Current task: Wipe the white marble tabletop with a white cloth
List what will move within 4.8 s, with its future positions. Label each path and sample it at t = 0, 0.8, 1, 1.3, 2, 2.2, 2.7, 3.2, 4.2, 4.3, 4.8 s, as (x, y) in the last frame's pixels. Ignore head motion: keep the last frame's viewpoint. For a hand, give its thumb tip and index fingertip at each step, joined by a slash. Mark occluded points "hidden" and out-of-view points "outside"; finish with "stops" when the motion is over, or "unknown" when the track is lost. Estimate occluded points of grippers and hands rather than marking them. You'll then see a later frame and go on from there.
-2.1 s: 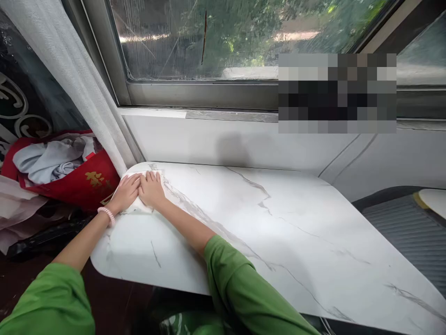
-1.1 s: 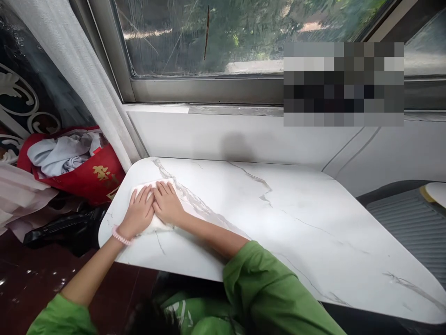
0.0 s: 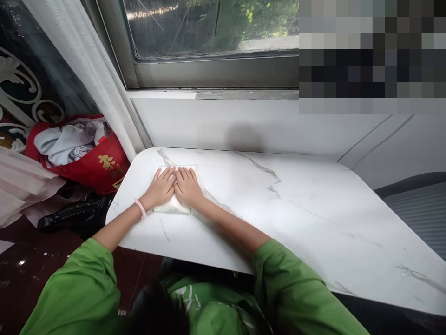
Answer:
folded white cloth: (175, 190) (179, 162) (181, 166) (191, 192) (212, 223) (214, 199) (220, 164) (230, 192) (249, 188) (248, 175) (248, 168)
left hand: (173, 185)/(179, 175) (179, 157)/(183, 151) (180, 162)/(184, 155) (190, 188)/(194, 177) (215, 216)/(222, 204) (215, 192)/(221, 180) (222, 160)/(226, 152) (234, 184)/(236, 175) (251, 181)/(258, 172) (249, 170)/(255, 162) (248, 164)/(252, 158)
right hand: (177, 184)/(173, 173) (182, 156)/(177, 151) (184, 160)/(179, 155) (195, 185)/(189, 175) (219, 214)/(211, 199) (220, 189)/(214, 177) (227, 158)/(219, 151) (238, 183)/(229, 173) (255, 179)/(249, 167) (253, 169)/(248, 158) (253, 163)/(246, 154)

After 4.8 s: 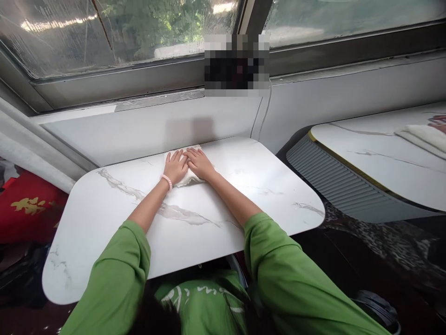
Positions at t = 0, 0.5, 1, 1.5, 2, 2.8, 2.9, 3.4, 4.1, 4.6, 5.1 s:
folded white cloth: (187, 167) (208, 225) (217, 207) (203, 159) (217, 176) (265, 223) (265, 223) (246, 176) (245, 147) (287, 195) (281, 214)
left hand: (186, 163)/(188, 156) (213, 220)/(213, 204) (225, 201)/(224, 186) (204, 153)/(206, 147) (217, 170)/(218, 162) (281, 224)/(277, 203) (281, 223)/(277, 202) (255, 168)/(254, 156) (250, 143)/(249, 135) (301, 195)/(295, 178) (294, 213)/(293, 194)
right hand: (190, 161)/(183, 154) (213, 216)/(201, 201) (225, 197)/(215, 186) (208, 152)/(200, 147) (220, 169)/(212, 162) (278, 218)/(262, 201) (277, 217)/(263, 200) (255, 166)/(243, 159) (251, 142)/(242, 138) (299, 191)/(285, 178) (293, 209)/(279, 193)

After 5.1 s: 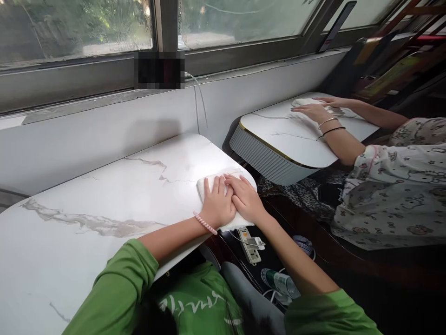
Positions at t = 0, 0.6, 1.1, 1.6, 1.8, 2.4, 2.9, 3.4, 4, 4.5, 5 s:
folded white cloth: (226, 202) (205, 177) (176, 151) (177, 159) (182, 183) (197, 219) (175, 192) (154, 163) (161, 233) (154, 232) (133, 177)
left hand: (235, 198)/(232, 181) (209, 171)/(209, 159) (179, 145)/(180, 138) (179, 153)/(179, 145) (188, 177)/(186, 164) (198, 216)/(198, 196) (178, 190)/(179, 175) (153, 156)/(154, 148) (162, 229)/(162, 211) (150, 225)/(150, 206) (125, 172)/(131, 163)
right hand: (234, 194)/(222, 184) (210, 168)/(200, 163) (180, 144)/(174, 142) (181, 152)/(174, 148) (189, 174)/(180, 167) (199, 211)/(187, 200) (179, 186)/(171, 180) (155, 154)/(150, 149) (162, 224)/(152, 204) (151, 223)/(145, 204) (132, 172)/(131, 160)

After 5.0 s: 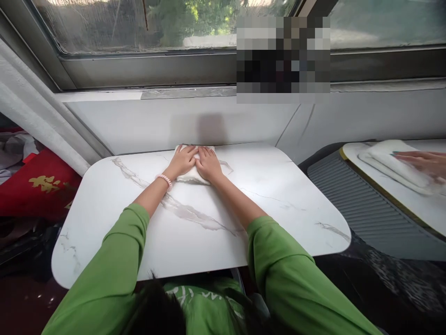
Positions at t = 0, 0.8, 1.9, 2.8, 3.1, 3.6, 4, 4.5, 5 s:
folded white cloth: (196, 165) (188, 228) (149, 167) (138, 261) (127, 231) (116, 175) (113, 178) (85, 269) (93, 234)
left hand: (194, 158)/(200, 151) (186, 221)/(189, 203) (145, 160)/(150, 153) (135, 255)/(139, 228) (122, 224)/(129, 205) (112, 170)/(120, 162) (109, 174)/(115, 165) (81, 262)/(80, 237) (86, 228)/(91, 208)
right hand: (197, 160)/(199, 149) (188, 223)/(187, 201) (150, 161)/(148, 152) (140, 252)/(135, 228) (128, 223)/(125, 204) (116, 170)/(118, 159) (113, 174)/(114, 162) (83, 261)/(79, 235) (90, 229)/(87, 207)

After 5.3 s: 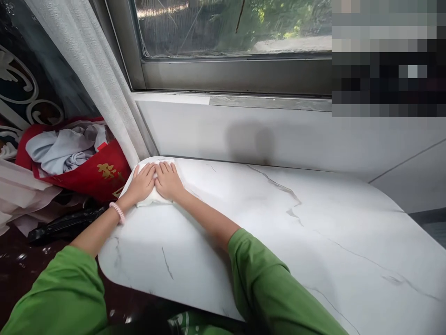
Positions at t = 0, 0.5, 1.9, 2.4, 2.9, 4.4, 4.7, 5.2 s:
folded white cloth: (153, 184) (162, 179) (181, 170) (185, 180) (218, 245) (224, 184) (225, 174) (261, 269)
left hand: (153, 178)/(158, 167) (161, 175)/(166, 165) (180, 165)/(184, 158) (185, 176)/(189, 167) (219, 238)/(220, 217) (226, 178)/(231, 168) (227, 168)/(231, 160) (267, 262)/(266, 236)
right hand: (157, 177)/(155, 165) (165, 175)/(164, 162) (185, 165)/(182, 155) (190, 176)/(188, 164) (224, 240)/(218, 215) (233, 178)/(227, 166) (234, 170)/(229, 159) (270, 261)/(257, 231)

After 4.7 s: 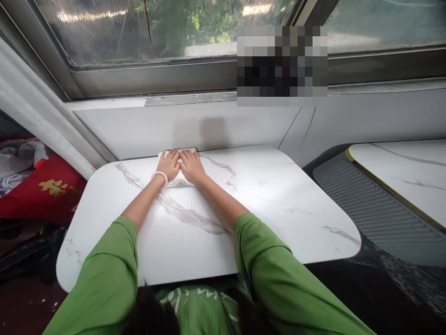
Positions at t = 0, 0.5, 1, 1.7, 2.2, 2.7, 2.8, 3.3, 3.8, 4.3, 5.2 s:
folded white cloth: (178, 168) (211, 238) (230, 224) (210, 167) (230, 201) (263, 231) (261, 228) (234, 185) (225, 162) (258, 200) (304, 216)
left hand: (178, 164)/(181, 156) (213, 230)/(212, 210) (233, 217)/(234, 199) (212, 160)/(212, 152) (233, 191)/(230, 177) (272, 228)/(269, 206) (270, 224)/(267, 204) (243, 179)/(241, 168) (232, 157)/(230, 150) (269, 195)/(262, 178) (320, 211)/(311, 192)
right hand: (184, 164)/(179, 155) (215, 228)/(205, 209) (236, 212)/(226, 196) (214, 158)/(207, 154) (235, 187)/(226, 180) (276, 222)/(261, 207) (273, 219)/(259, 204) (245, 175)/(235, 169) (235, 155)/(225, 149) (269, 190)/(257, 177) (316, 203)/(299, 191)

